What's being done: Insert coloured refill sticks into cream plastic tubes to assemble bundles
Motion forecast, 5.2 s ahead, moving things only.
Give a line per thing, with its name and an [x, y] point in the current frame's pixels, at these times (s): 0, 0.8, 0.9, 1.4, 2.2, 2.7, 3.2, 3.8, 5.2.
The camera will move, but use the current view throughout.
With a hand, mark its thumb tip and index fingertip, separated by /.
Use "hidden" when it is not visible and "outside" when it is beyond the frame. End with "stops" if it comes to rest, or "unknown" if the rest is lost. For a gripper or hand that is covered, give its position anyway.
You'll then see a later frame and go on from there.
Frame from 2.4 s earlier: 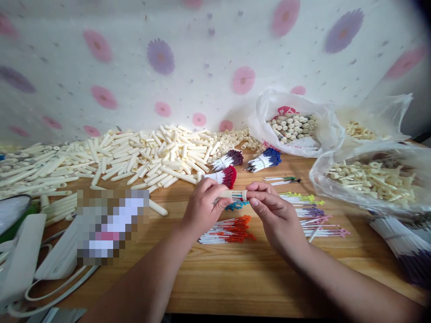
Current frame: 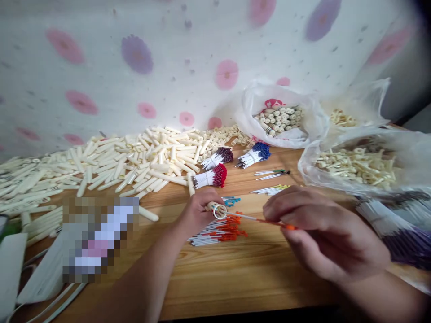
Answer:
cream slotted pen tube: [215, 209] [223, 207] [224, 208] [224, 207] [228, 201] [225, 196] [219, 197] [221, 197] [195, 187]
orange refill stick: [263, 221] [245, 216] [245, 217] [245, 214] [238, 205] [229, 197] hidden hidden hidden
pink refill stick: [310, 227] [310, 227] [310, 227] [310, 227] [310, 227] [310, 227] [310, 227] [318, 220] [210, 207]
left hand: [232, 209]/[227, 211] [231, 210]/[230, 208] [232, 210]/[230, 206] [231, 218]/[230, 208] [228, 209]/[229, 194] [227, 202]/[222, 190] [228, 201]/[222, 201] [225, 201]/[223, 203] [217, 190]/[215, 197]
right hand: [281, 233]/[286, 241] [262, 228]/[260, 236] [262, 227]/[259, 232] [260, 223]/[254, 226] [246, 208]/[244, 208] [243, 203]/[235, 202] [321, 220]/[310, 217] [319, 205]/[319, 208] [227, 216]/[217, 217]

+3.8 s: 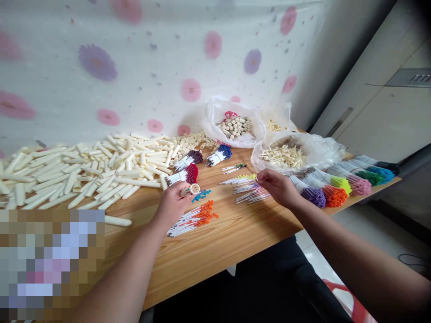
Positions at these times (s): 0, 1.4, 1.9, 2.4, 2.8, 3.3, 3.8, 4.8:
cream slotted pen tube: [191, 190] [166, 183] [184, 196] [187, 198] [190, 190] [189, 188] [189, 187] [191, 190]
pink refill stick: [256, 190] [182, 193] [202, 187] [194, 186] [193, 188] [191, 184] hidden hidden
left hand: [194, 193]/[192, 196] [186, 182]/[185, 189] [192, 190]/[193, 193] [197, 193]/[195, 194] [188, 195]/[195, 184] [191, 192]/[191, 184] [191, 191]/[191, 184] [195, 193]/[192, 196]
right hand: [257, 182]/[258, 184] [196, 200]/[187, 201] [220, 191]/[213, 195] [206, 193]/[198, 192] [204, 189]/[198, 188] [204, 185]/[199, 185] [202, 183]/[199, 186] [263, 186]/[260, 189]

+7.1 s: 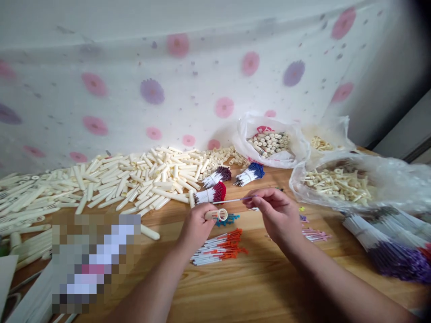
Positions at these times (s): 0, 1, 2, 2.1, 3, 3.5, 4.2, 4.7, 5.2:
cream slotted pen tube: [216, 214] [218, 222] [226, 210] [225, 210] [221, 200] [216, 214] [220, 215] [213, 211] [210, 215]
purple refill stick: [230, 201] [239, 224] [231, 210] [230, 211] hidden hidden hidden hidden hidden
yellow refill stick: hidden hidden hidden hidden hidden hidden [233, 224] [224, 229] [226, 236]
left hand: [217, 213]/[218, 217] [226, 216]/[226, 219] [225, 213]/[224, 206] [224, 212]/[223, 206] [217, 206]/[218, 206] [227, 218]/[221, 220] [234, 230]/[228, 236] [231, 220]/[228, 227] [233, 227]/[232, 233]
right hand: [257, 197]/[257, 198] [249, 231]/[241, 236] [240, 212]/[238, 216] [239, 211]/[236, 215] [307, 207]/[302, 209] [306, 207]/[302, 210] [242, 215]/[237, 222] [235, 213]/[229, 209] [235, 220]/[230, 214]

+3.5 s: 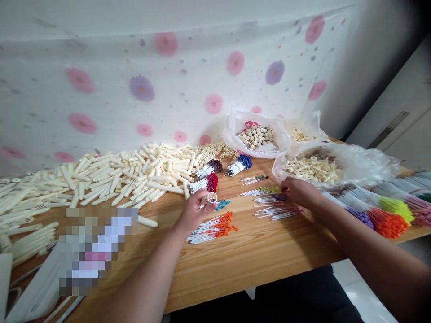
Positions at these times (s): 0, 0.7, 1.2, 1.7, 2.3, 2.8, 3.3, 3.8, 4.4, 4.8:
cream slotted pen tube: [208, 199] [212, 200] [206, 197] [203, 199] [208, 206] [211, 207] [214, 199] [218, 199] [213, 193] [209, 194]
yellow refill stick: hidden [224, 206] [215, 210] [217, 215] [243, 197] [228, 198] [230, 194] [225, 197] hidden hidden
left hand: [218, 201]/[213, 205] [224, 210]/[219, 216] [221, 203]/[219, 209] [223, 207]/[223, 213] [219, 202]/[218, 204] [218, 202]/[219, 203] [220, 204]/[217, 191] [217, 202]/[217, 193] [211, 196]/[213, 196] [213, 196]/[209, 200]
right hand: [286, 191]/[283, 194] [230, 198]/[226, 204] [225, 196]/[220, 194] [224, 201]/[220, 197] [252, 204]/[252, 192] [240, 203]/[233, 199] [239, 200]/[234, 195] [234, 198]/[231, 198] [263, 164]/[256, 160] [265, 179]/[265, 180]

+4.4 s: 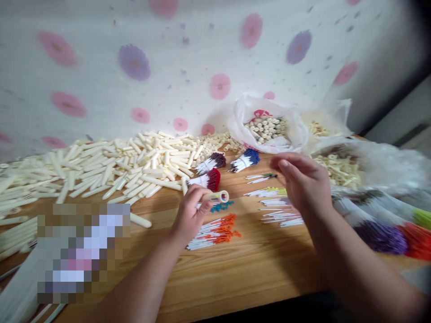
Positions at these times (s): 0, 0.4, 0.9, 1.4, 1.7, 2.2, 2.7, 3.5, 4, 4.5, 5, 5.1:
cream slotted pen tube: [215, 196] [210, 197] [208, 206] [202, 195] [213, 202] [209, 204] [211, 209] [218, 206] [217, 200] [215, 197] [207, 193] [206, 195]
black refill stick: hidden hidden hidden [236, 201] [215, 219] [216, 211] [219, 211] [226, 212] [222, 200] [220, 197] hidden hidden
left hand: [213, 202]/[215, 199] [215, 200]/[210, 204] [216, 205]/[212, 210] [212, 197]/[208, 205] [223, 212]/[215, 220] [222, 206]/[220, 213] [222, 205]/[221, 204] [222, 219]/[223, 196] [218, 205]/[217, 191] [217, 201]/[214, 191] [213, 197]/[209, 196] [215, 198]/[210, 199]
right hand: [279, 166]/[271, 160] [274, 178]/[273, 179] [271, 182]/[272, 182] [253, 192]/[252, 195] [226, 204]/[221, 201] [226, 200]/[223, 199] unknown

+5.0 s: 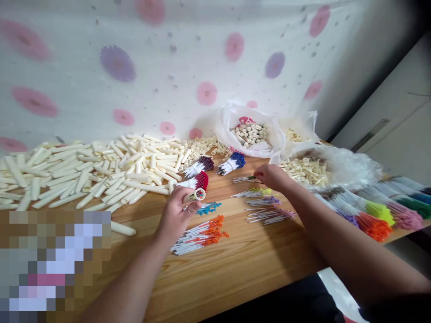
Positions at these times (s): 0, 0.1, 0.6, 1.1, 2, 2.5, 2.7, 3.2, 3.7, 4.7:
cream slotted pen tube: [195, 196] [193, 198] [193, 200] [191, 200] [192, 204] [193, 209] [194, 209] [195, 209] [197, 208] [203, 201]
green refill stick: hidden hidden hidden [237, 179] [207, 202] [245, 199] [232, 214] [216, 215] [215, 212] [208, 201]
left hand: [201, 199]/[197, 199] [202, 200]/[197, 201] [200, 200]/[198, 203] [200, 200]/[198, 205] [206, 206]/[206, 212] [204, 203]/[202, 205] [205, 202]/[203, 204] [206, 204]/[206, 206] [206, 204]/[205, 204] [205, 207]/[203, 195]
right hand: [258, 175]/[256, 177] [258, 177]/[255, 179] [250, 176]/[253, 182] [248, 176]/[246, 178] [212, 201]/[208, 198] [263, 199]/[267, 191] [252, 227]/[244, 226] [231, 230]/[222, 235] [227, 220]/[218, 223] [219, 204]/[214, 205]

